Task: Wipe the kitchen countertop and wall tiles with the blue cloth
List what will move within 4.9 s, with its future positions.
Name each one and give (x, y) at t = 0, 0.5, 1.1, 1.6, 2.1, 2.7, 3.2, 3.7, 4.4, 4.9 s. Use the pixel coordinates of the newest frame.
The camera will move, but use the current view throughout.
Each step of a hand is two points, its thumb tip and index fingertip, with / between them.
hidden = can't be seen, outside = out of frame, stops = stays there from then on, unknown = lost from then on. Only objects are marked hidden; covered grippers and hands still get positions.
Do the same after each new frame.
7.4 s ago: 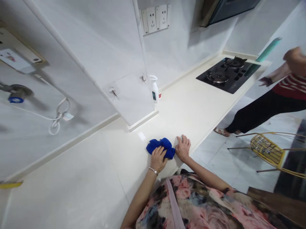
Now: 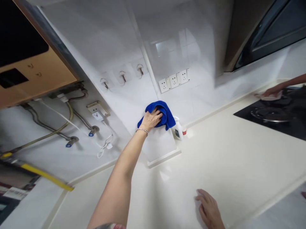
blue cloth: (158, 115) (150, 110) (131, 101) (147, 116) (156, 134) (153, 145) (137, 132) (130, 124) (155, 158) (160, 164)
left hand: (160, 117)/(162, 117) (149, 113)/(153, 111) (136, 106)/(136, 101) (149, 122)/(150, 118) (156, 138)/(158, 137) (149, 143)/(151, 137) (129, 125)/(131, 126) (123, 123)/(126, 121) (152, 162)/(160, 156) (148, 159)/(144, 151)
right hand: (203, 205)/(196, 200) (205, 203)/(197, 196) (206, 203)/(200, 198) (205, 201)/(198, 196) (208, 207)/(200, 200) (206, 201)/(201, 200) (206, 201)/(201, 199) (205, 199)/(201, 198) (186, 168)/(183, 169) (169, 169)/(163, 166)

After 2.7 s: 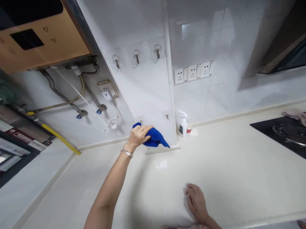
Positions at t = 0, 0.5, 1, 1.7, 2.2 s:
blue cloth: (152, 136) (140, 120) (135, 110) (152, 149) (155, 155)
left hand: (149, 134)/(152, 128) (133, 111)/(135, 112) (127, 108)/(131, 106) (148, 151)/(157, 148) (145, 148)/(143, 140)
right hand: (190, 198)/(186, 195) (191, 198)/(186, 195) (190, 196)/(186, 195) (179, 165)/(176, 164) (162, 162)/(158, 158)

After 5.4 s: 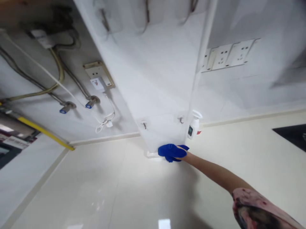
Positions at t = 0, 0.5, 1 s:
blue cloth: (172, 152) (193, 133) (197, 101)
right hand: (166, 147)/(160, 150) (189, 130)/(184, 127) (194, 99)/(192, 82)

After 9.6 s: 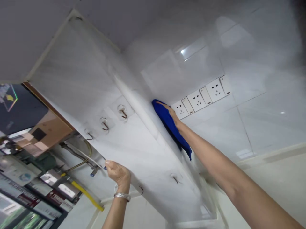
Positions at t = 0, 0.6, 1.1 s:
blue cloth: (170, 125) (172, 131) (159, 103)
left hand: (106, 162)/(113, 164) (109, 160)/(115, 158) (109, 161)/(115, 157)
right hand: (161, 111)/(154, 103) (156, 113)/(154, 104) (138, 81)/(136, 76)

